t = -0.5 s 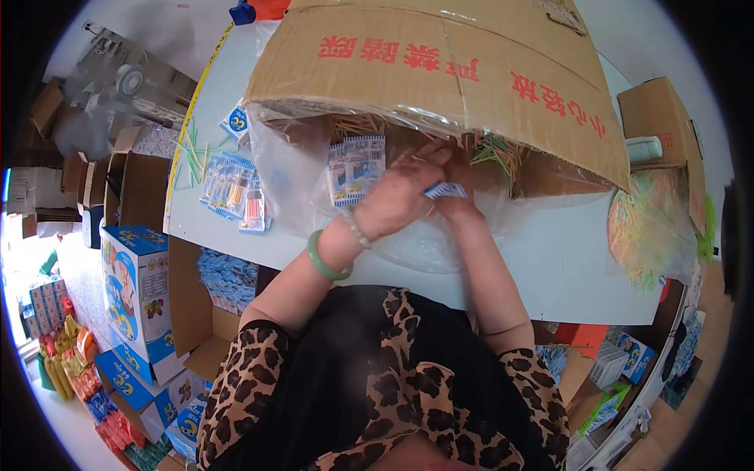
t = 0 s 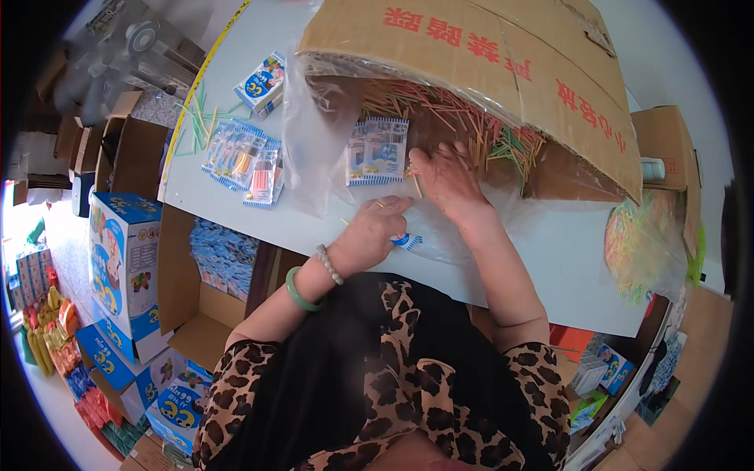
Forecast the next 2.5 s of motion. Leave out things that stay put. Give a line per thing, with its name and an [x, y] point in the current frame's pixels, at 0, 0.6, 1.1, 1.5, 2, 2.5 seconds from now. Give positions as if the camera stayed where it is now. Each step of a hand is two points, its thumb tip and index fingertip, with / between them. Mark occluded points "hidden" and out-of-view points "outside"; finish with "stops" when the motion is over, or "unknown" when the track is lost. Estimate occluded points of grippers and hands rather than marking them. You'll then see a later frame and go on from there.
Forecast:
small clear packet with blue striped edges: [403, 240] [406, 241] [420, 219] [442, 153] [446, 167] [451, 182]
bunch of orange-pink candy sticks: [417, 177] [419, 175] [459, 167] hidden hidden hidden
left hand: [395, 236]/[398, 233] [399, 237]/[400, 234] [414, 219]/[417, 215] [437, 134]/[446, 124] [439, 150]/[449, 136] [437, 170]/[453, 163]
right hand: [422, 171]/[422, 163] [427, 185]/[433, 183] [448, 176]/[449, 165] [442, 147]/[440, 132] [439, 146]/[438, 139] [443, 141]/[444, 131]

